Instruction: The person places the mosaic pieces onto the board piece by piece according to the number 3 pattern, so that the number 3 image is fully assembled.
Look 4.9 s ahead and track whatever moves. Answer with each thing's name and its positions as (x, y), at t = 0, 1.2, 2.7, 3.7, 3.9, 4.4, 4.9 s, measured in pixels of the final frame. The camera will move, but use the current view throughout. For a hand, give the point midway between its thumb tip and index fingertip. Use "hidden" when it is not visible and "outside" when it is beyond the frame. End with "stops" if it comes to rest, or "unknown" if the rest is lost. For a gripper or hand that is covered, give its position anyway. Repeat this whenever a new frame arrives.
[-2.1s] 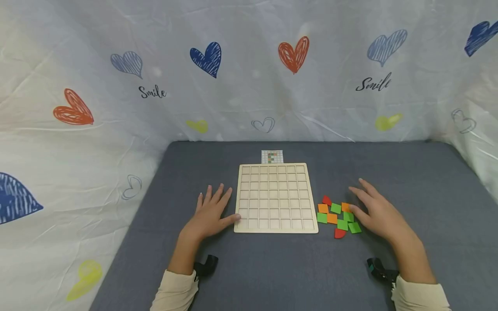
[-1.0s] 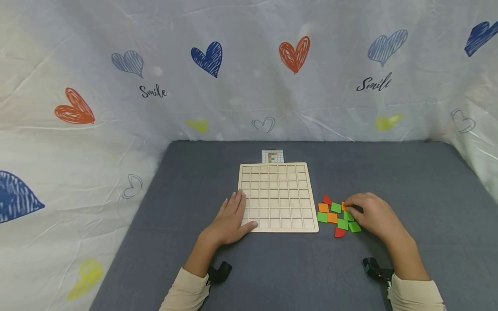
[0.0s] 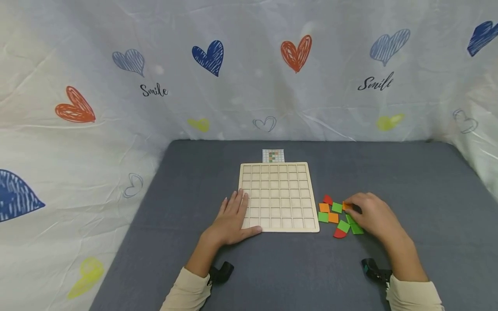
orange square tile: (346, 206) (311, 185) (282, 177) stops
right hand: (343, 209) (307, 188) (280, 178) (279, 185) (280, 192) (295, 228) (337, 235)

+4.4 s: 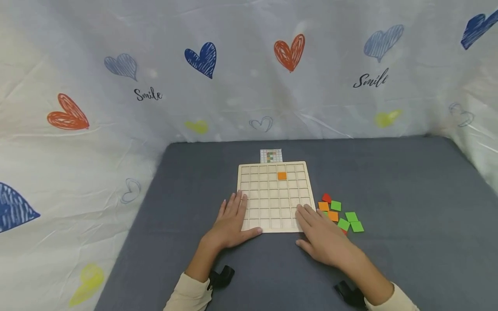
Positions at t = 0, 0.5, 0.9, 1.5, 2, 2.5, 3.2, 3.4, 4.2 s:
green square tile: (357, 226) (357, 226) (357, 226) (357, 223) (344, 208) (324, 202) (297, 193) (293, 189) (278, 179)
right hand: (295, 229) (336, 234) (349, 227) (350, 226) (338, 210) (319, 204) (296, 196) (292, 191) (277, 180)

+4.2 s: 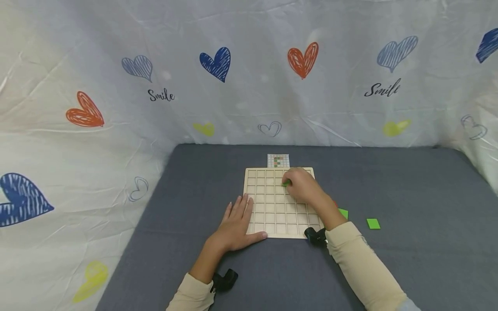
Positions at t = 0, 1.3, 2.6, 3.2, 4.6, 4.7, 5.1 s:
red quarter-circle tile: (333, 205) (333, 205) (327, 191) (325, 188) (289, 181) (288, 181) (280, 180)
right hand: (284, 184) (308, 190) (320, 192) (319, 191) (288, 184) (286, 184) (277, 182)

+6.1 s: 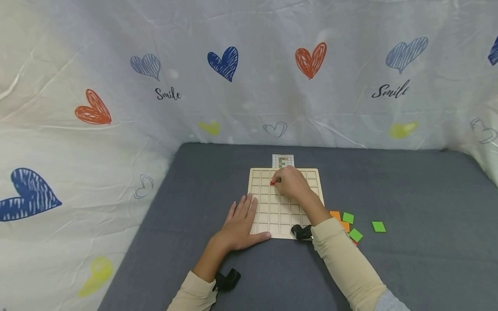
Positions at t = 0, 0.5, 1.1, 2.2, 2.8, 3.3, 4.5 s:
right hand: (273, 184) (275, 190) (289, 212) (330, 230) stops

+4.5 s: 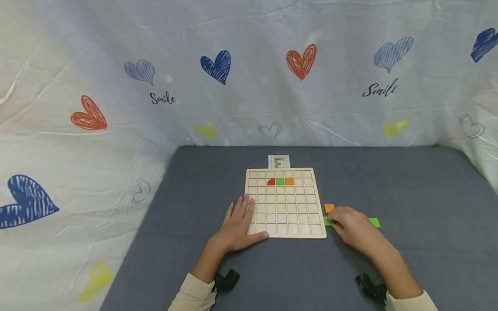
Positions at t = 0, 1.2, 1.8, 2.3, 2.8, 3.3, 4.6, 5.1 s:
green square tile: (328, 221) (326, 220) (313, 210) (299, 203) (287, 199) (283, 194) (271, 190) (270, 190)
right hand: (328, 224) (324, 220) (310, 212) (295, 205) (285, 201) (279, 197) (268, 191) (268, 192)

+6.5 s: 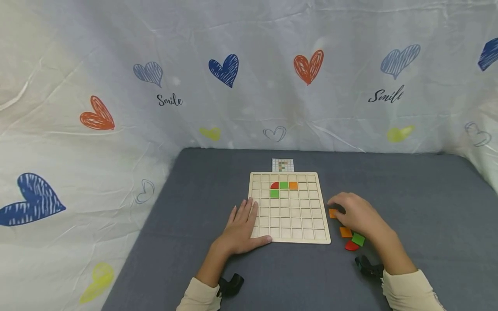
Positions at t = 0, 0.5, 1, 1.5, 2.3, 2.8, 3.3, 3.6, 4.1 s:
orange square tile: (333, 213) (335, 213) (333, 210) (324, 204) (305, 202) (292, 204) (281, 205) (277, 205) (274, 203)
right hand: (330, 210) (332, 215) (330, 212) (321, 206) (302, 204) (290, 206) (279, 206) (275, 206) (272, 205)

